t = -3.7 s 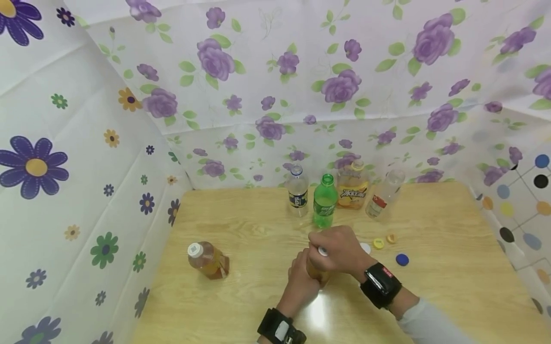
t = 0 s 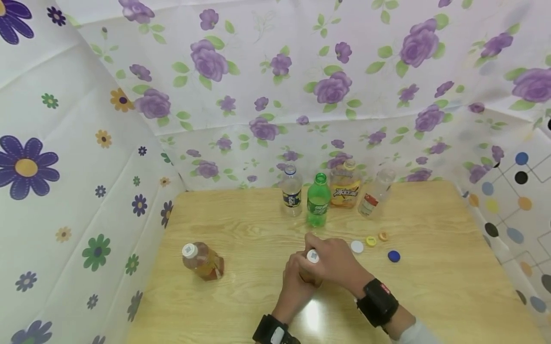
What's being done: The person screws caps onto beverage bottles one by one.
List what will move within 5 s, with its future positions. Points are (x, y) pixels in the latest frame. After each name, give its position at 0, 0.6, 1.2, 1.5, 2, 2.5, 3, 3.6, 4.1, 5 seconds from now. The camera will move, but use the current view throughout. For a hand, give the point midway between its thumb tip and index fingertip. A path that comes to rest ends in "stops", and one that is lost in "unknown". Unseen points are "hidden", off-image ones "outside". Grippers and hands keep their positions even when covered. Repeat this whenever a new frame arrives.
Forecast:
white bottle cap with printed top: (313, 256) (314, 254) (311, 254) (310, 254) (308, 254) (312, 257) (309, 254) (313, 245) (314, 255) (324, 249)
right hand: (301, 254) (303, 254) (308, 242) (311, 241) (296, 254) (302, 259) (300, 250) (307, 241) (303, 251) (314, 244)

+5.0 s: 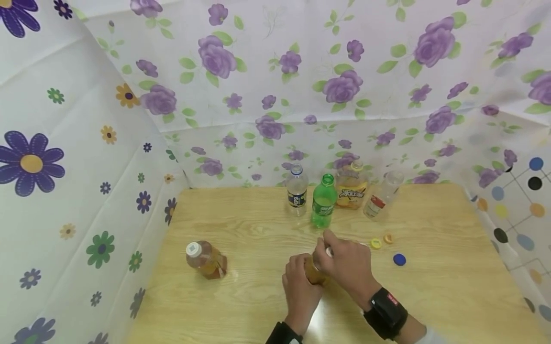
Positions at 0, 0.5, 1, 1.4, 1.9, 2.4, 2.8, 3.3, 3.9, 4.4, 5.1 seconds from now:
amber tea bottle: (318, 268) (305, 266) (303, 267) (304, 267) (290, 261) (265, 253) (251, 252) stops
white bottle cap with printed top: (330, 251) (307, 254) (305, 255) (305, 255) (287, 249) (259, 241) (244, 240) stops
left hand: (312, 266) (305, 262) (304, 262) (301, 262) (288, 259) (266, 252) (253, 253) (245, 267) (281, 278) (301, 228) (314, 209)
right hand: (319, 246) (294, 252) (295, 255) (297, 254) (320, 260) (334, 265) (348, 266) (369, 254) (374, 251) stops

